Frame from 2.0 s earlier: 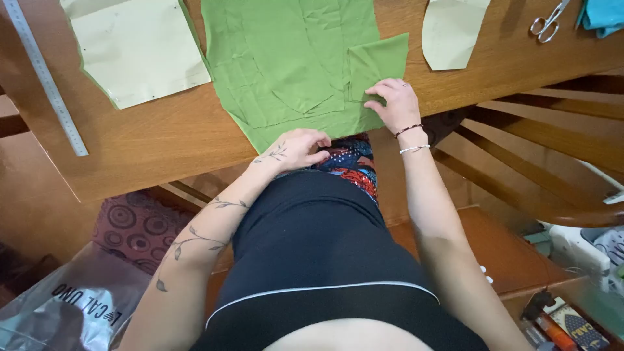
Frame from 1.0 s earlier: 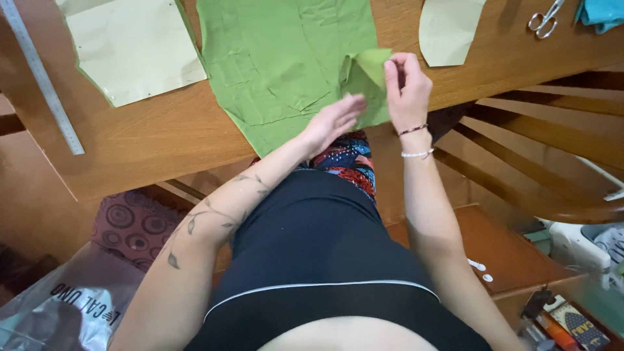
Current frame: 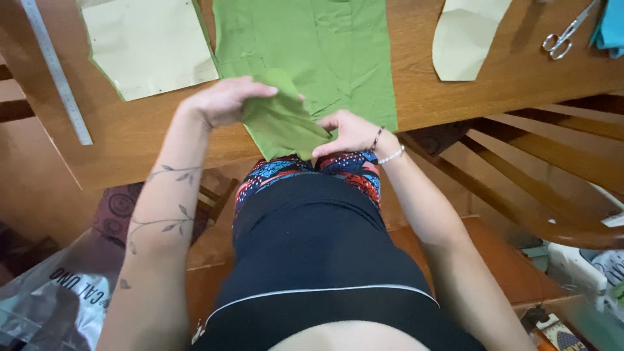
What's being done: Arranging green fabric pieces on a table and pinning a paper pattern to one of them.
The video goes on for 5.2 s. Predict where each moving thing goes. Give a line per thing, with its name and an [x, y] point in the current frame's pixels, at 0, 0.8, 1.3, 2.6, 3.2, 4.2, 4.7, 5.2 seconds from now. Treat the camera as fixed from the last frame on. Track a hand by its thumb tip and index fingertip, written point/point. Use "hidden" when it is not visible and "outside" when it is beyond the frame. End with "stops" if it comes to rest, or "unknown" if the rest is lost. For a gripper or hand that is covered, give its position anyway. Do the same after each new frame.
small curved green fabric piece: [285, 119] [293, 54] stops
left hand: [282, 94]/[287, 95] outside unknown
right hand: [317, 155]/[317, 142] [323, 90]/[329, 90] [330, 85]/[345, 81] [387, 98]/[397, 78] [334, 92]/[341, 66] [392, 106]/[391, 100] [408, 83]/[403, 79] [402, 43]/[398, 40]

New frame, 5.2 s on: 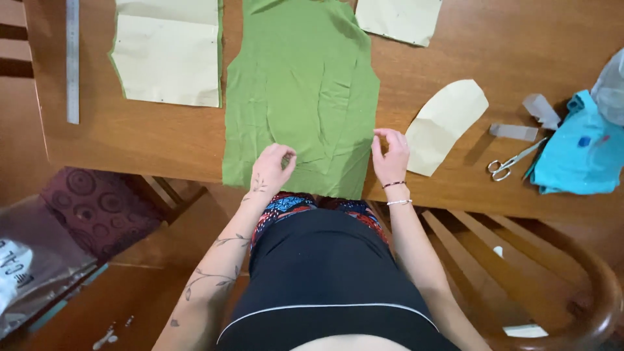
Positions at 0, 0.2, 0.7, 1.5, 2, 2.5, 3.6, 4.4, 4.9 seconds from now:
small curved green fabric piece: [294, 109] [294, 109] [294, 109] [294, 109] [294, 109] [292, 116] [292, 125] [290, 121] [296, 118]
left hand: [294, 159]/[295, 156] [307, 166]/[307, 163] [305, 169]/[306, 166] [282, 167]/[285, 168] [279, 171]/[281, 171] [266, 173]/[268, 173] [277, 173]/[277, 168] [286, 177]/[287, 160] [297, 164]/[297, 156]
right hand: [377, 137]/[374, 134] [386, 119]/[383, 113] [359, 75]/[358, 68] [346, 60]/[353, 51] [305, 71]/[312, 52] [298, 82]/[300, 83] [293, 152]/[289, 141] [290, 94]/[289, 90] [321, 111]/[319, 104]

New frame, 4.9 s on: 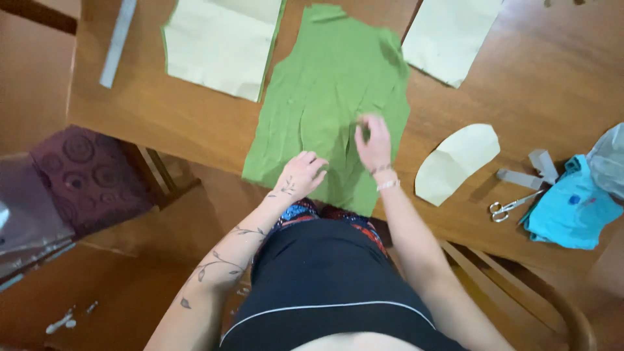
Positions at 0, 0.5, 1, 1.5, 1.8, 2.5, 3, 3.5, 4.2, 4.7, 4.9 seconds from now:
paper pattern pinned to green fabric: hidden outside outside outside outside outside outside [251, 105] outside outside outside
left hand: [323, 171]/[325, 163] [362, 138]/[361, 107] [342, 171]/[336, 144] [289, 164]/[289, 157] [272, 140]/[275, 135] [200, 84]/[203, 77] [245, 14]/[283, 34] [203, 64]/[228, 63] [232, 4]/outside [208, 75]/[214, 44] [251, 88]/[256, 73]
right hand: [358, 125]/[357, 118] [397, 137]/[397, 131] [388, 152]/[388, 148] [381, 128]/[379, 124] [365, 108]/[364, 104] outside outside [294, 155]/[298, 154] outside [352, 115]/[358, 111] [373, 149]/[379, 146]

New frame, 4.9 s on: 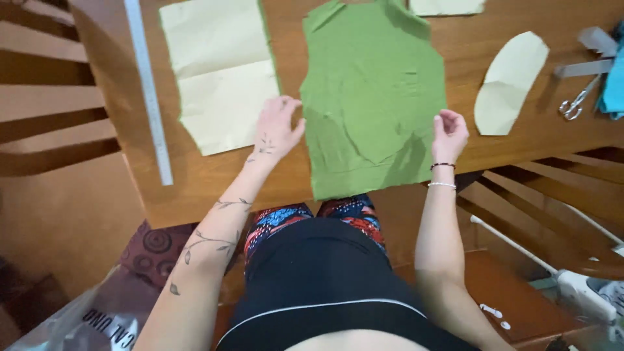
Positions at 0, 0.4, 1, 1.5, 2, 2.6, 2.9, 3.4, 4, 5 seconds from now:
small curved green fabric piece: [369, 119] [369, 119] [382, 114] [481, 119] [492, 114] [502, 95] [507, 90] [501, 101] stops
left hand: [301, 119]/[300, 103] [372, 78]/[355, 56] [383, 74]/[376, 72] [547, 92]/[529, 89] [527, 72]/[526, 64] [436, 149]/[439, 137] [375, 162]/[373, 154] [322, 173]/[322, 168] [290, 177]/[290, 175] [334, 161]/[327, 156]
right hand: [435, 115]/[441, 109] [468, 97]/[474, 89] [508, 84]/[527, 64] [512, 116]/[481, 99] [528, 145]/[506, 143] [490, 105]/[505, 81] [477, 97]/[497, 69] [423, 126]/[433, 113] [408, 148]/[411, 144] [403, 154]/[417, 148]

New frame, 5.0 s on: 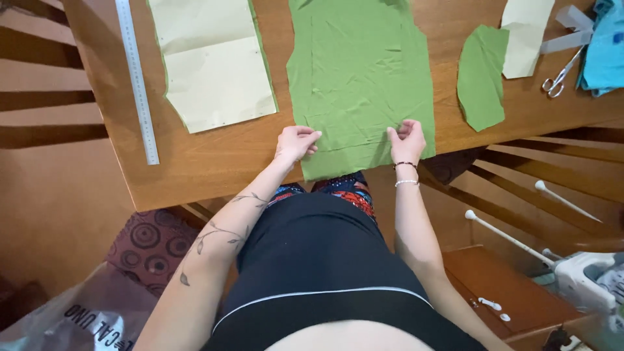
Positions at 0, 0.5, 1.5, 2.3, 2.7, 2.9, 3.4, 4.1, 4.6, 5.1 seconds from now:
rectangular green fabric piece: [356, 88] [357, 81] [339, 108] [252, 113] [252, 108] stops
large green bodice fabric piece: [359, 73] [359, 73] [359, 73] [359, 73] [359, 73] [359, 73] [360, 91] outside outside outside
left hand: [319, 134]/[313, 133] [320, 136]/[318, 136] [269, 86]/[263, 95] [211, 159]/[206, 154] [222, 157]/[212, 150] [274, 139]/[270, 130] [381, 5]/outside outside unknown
right hand: [389, 130]/[403, 123] [393, 125]/[399, 123] [412, 104]/[402, 83] [300, 162]/[306, 157] [346, 149]/[351, 146] [389, 135]/[394, 134] [422, 132]/[434, 125] [549, 57]/[559, 54] outside outside

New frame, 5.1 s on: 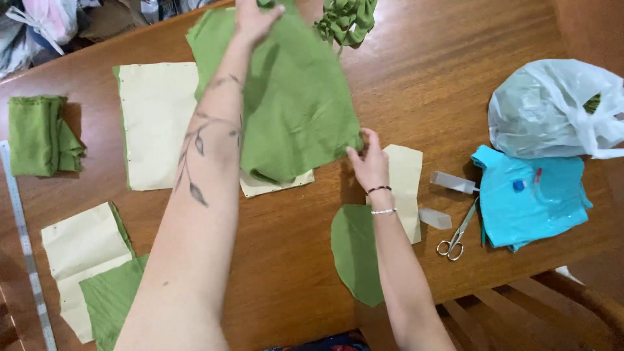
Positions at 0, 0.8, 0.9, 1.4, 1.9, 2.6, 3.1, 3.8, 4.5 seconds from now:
small curved green fabric piece: [355, 253] [355, 253] [355, 253] [355, 253] [355, 253] [355, 253] [377, 251] [453, 120] [452, 106]
large green bodice fabric piece: [283, 93] [273, 76] [276, 78] [285, 66] [289, 62] [296, 69] stops
bunch of green fabric scraps: [348, 20] outside [446, 7] [461, 9] [491, 13] hidden hidden [511, 35] [511, 35]
left hand: [285, 13]/outside [295, 112]/[272, 83] [299, 109]/[275, 79] [309, 94]/[285, 66] [313, 91]/[291, 64] [362, 224]/[358, 197] [371, 228]/[366, 220] [439, 71]/[438, 43] [439, 161]/[435, 121]
right hand: [351, 145]/[360, 131] [393, 25]/[395, 3] [421, 29]/[424, 8] [342, 42]/[344, 24] [444, 45]/[461, 29] [413, 270]/[426, 262] [384, 285]/[393, 275] [471, 157]/[500, 134] [415, 285]/[412, 278]

